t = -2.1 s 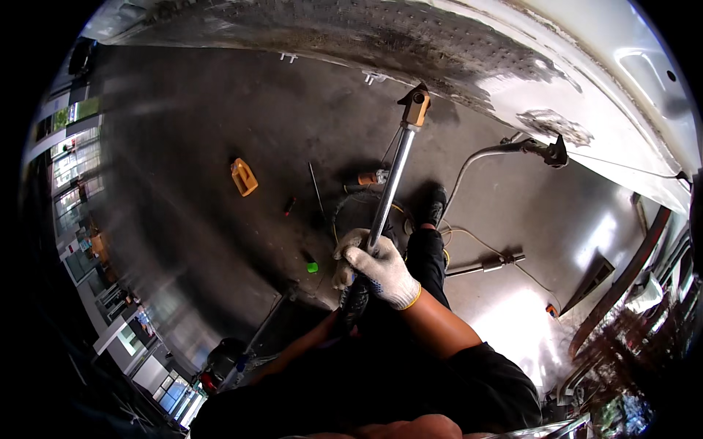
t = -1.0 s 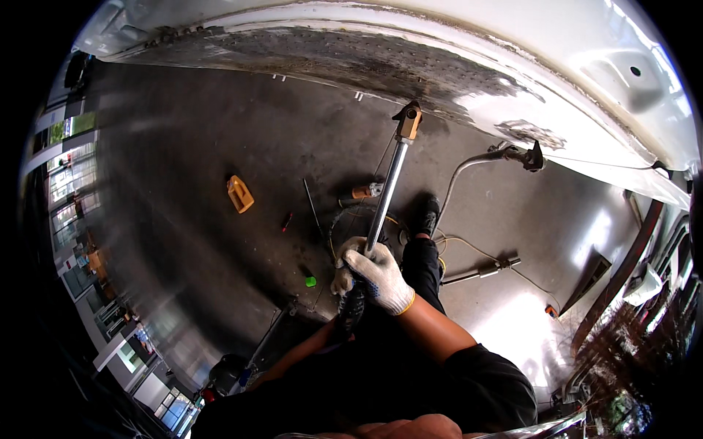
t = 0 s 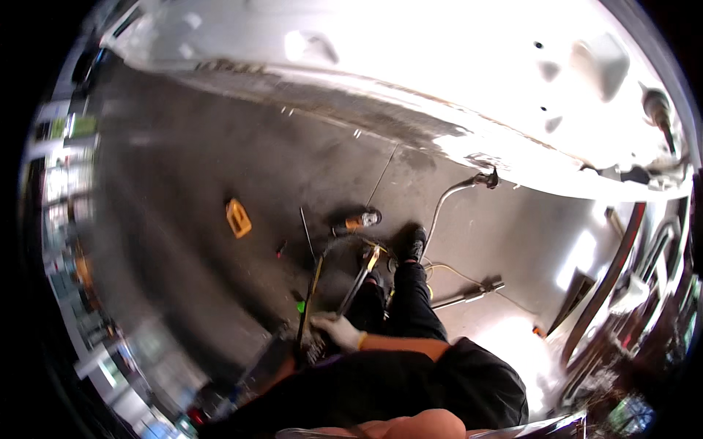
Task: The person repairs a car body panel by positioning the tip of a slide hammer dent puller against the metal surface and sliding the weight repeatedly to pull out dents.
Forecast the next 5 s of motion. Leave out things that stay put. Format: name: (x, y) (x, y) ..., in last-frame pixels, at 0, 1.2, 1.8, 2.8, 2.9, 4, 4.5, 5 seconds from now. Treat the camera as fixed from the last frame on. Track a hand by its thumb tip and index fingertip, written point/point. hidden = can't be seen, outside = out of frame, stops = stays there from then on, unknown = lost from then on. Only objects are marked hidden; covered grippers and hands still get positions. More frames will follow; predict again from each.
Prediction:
slide hammer dent puller: (349, 297) (372, 240) (371, 235) (368, 240) (367, 240) (348, 279) (364, 238) (365, 238)
left hand: (305, 331)/(306, 320) (324, 330)/(329, 322) (322, 322)/(327, 314) (324, 332)/(326, 320) (324, 332)/(326, 320) (306, 340)/(304, 326) (323, 323)/(326, 312) (326, 327)/(329, 314)
right hand: (316, 308)/(312, 310) (346, 253)/(339, 267) (355, 225)/(352, 240) (341, 251)/(335, 269) (341, 250)/(335, 269) (316, 301)/(309, 306) (335, 244)/(331, 259) (336, 239)/(340, 251)

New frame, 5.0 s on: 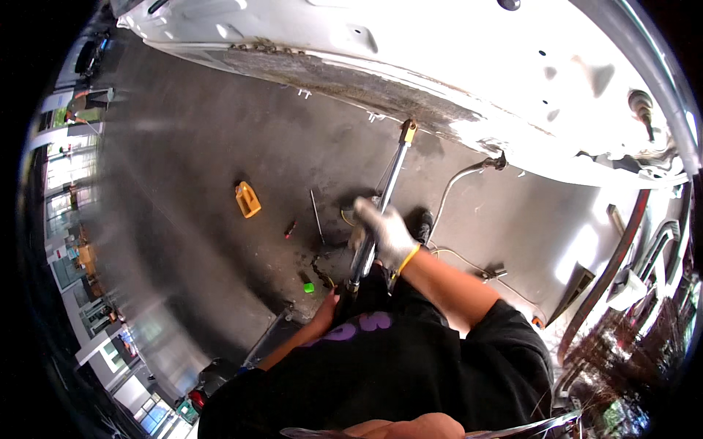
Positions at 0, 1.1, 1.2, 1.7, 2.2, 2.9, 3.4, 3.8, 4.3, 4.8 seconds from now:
slide hammer dent puller: (382, 206) (386, 204) (383, 205) (385, 214) (354, 241) (377, 213) (371, 231) (368, 222) (389, 194) (393, 250)
left hand: (339, 293)/(342, 281) (336, 289)/(345, 290) (334, 288)/(339, 286) (339, 285)/(344, 277) (319, 306)/(322, 299) (330, 284)/(337, 284) (327, 289)/(330, 284) (325, 296)/(328, 288) (335, 287)/(342, 283) (330, 313)/(331, 302)
right hand: (358, 203)/(361, 215) (362, 202)/(356, 215) (359, 205)/(353, 220) (406, 138)/(401, 149) (333, 253)/(332, 260) (359, 211)/(355, 221) (352, 243)/(346, 241) (346, 227)/(343, 238) (371, 191)/(362, 206) (401, 206)/(397, 218)

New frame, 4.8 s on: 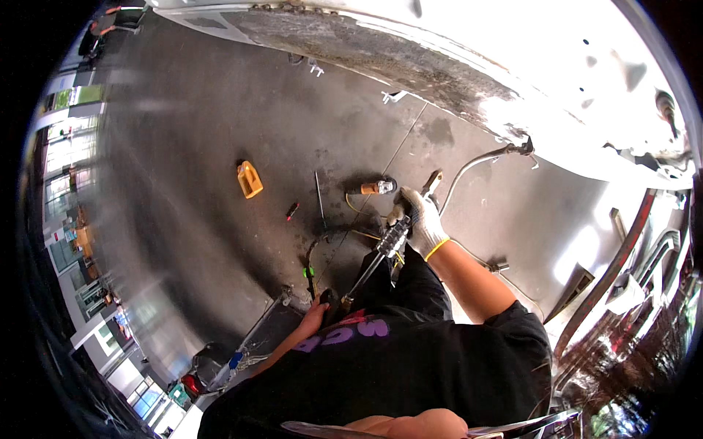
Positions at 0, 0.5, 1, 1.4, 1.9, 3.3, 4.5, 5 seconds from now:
slide hammer dent puller: (393, 237) (395, 193) (387, 201) (381, 228) (380, 199) (386, 195) (379, 197) (384, 193)
left hand: (327, 305)/(328, 293) (342, 279)/(351, 279) (338, 274)/(343, 271) (330, 283)/(332, 275) (329, 275)/(336, 272) (331, 278)/(335, 275) (323, 276)/(329, 272) (325, 268)/(334, 272)
right hand: (404, 188)/(400, 200) (375, 198)/(370, 206) (367, 207)/(363, 217) (352, 247)/(348, 248) (355, 204)/(348, 211) (363, 196)/(361, 210) (358, 200)/(360, 213) (362, 194)/(363, 209)

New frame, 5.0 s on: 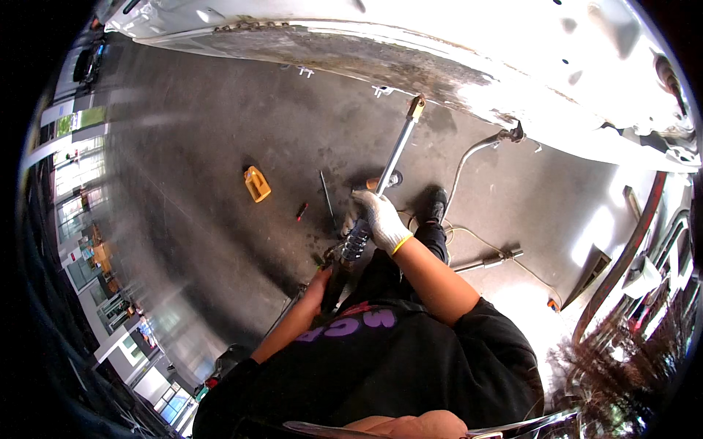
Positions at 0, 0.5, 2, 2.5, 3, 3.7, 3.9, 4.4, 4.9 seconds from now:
slide hammer dent puller: (381, 189) (378, 190) (378, 195) (382, 210) (396, 199) (399, 191) (391, 198) (396, 201) (395, 193)
left hand: (330, 266)/(340, 269) (331, 267)/(338, 270) (336, 264)/(342, 263) (343, 284)/(339, 272) (356, 279)/(354, 269) (356, 277)/(355, 263) (351, 268)/(353, 257) (346, 281)/(344, 271) (353, 278)/(353, 264)
right hand: (356, 194)/(358, 209) (355, 194)/(353, 208) (371, 150)/(370, 169) (359, 219)/(355, 221) (369, 202)/(363, 206) (372, 179)/(372, 191) (388, 169)/(381, 181) (366, 209)/(360, 222) (367, 196)/(361, 211)

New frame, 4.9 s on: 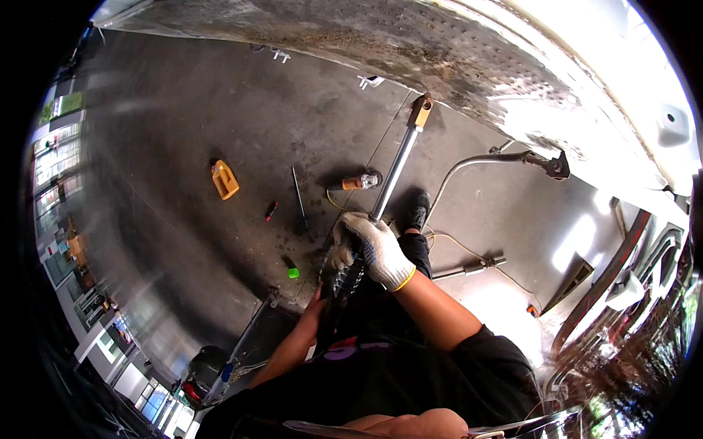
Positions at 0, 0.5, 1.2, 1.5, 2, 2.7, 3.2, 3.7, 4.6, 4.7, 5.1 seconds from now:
slide hammer dent puller: (380, 206) (375, 213) (378, 218) (378, 210) (377, 208) (377, 208) (374, 276) (383, 213) (369, 217) (376, 217) (375, 231)
left hand: (328, 299)/(328, 281) (333, 289)/(332, 280) (326, 303)/(321, 289) (329, 299)/(326, 283) (325, 299)/(320, 284) (327, 294)/(325, 280) (317, 333)/(315, 315) (325, 299)/(321, 282) (310, 289)/(307, 274) (311, 293)/(308, 277) (316, 307)/(313, 293)
right hand: (348, 216)/(340, 235) (368, 167)/(365, 190) (346, 234)/(338, 242) (350, 224)/(342, 242) (350, 222)/(341, 237) (348, 209)/(346, 218) (341, 285)/(336, 299) (349, 223)/(338, 237) (377, 177)/(370, 191) (356, 214)/(351, 224) (338, 245)/(332, 261)

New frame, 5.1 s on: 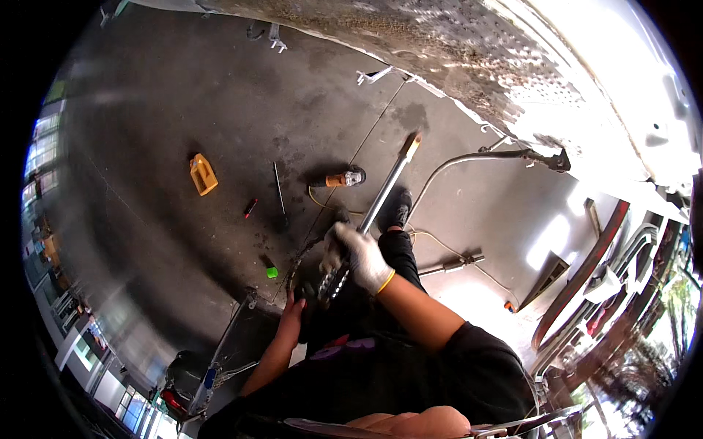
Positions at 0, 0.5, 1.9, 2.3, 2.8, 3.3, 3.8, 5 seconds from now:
slide hammer dent puller: (368, 221) (381, 197) (376, 197) (372, 197) (378, 201) (359, 222) (375, 199) (357, 216)
left hand: (302, 302)/(297, 288) (313, 282)/(309, 266) (317, 284)/(312, 268) (316, 285)/(311, 271) (321, 280)/(320, 270) (305, 304)/(297, 288) (316, 284)/(309, 268) (305, 295)/(303, 279)
right hand: (337, 229)/(331, 247) (355, 195)/(343, 214) (352, 199)/(341, 216) (344, 207)/(336, 212) (395, 128)/(388, 146) (331, 231)/(326, 247) (347, 200)/(337, 212) (326, 230)/(321, 240)

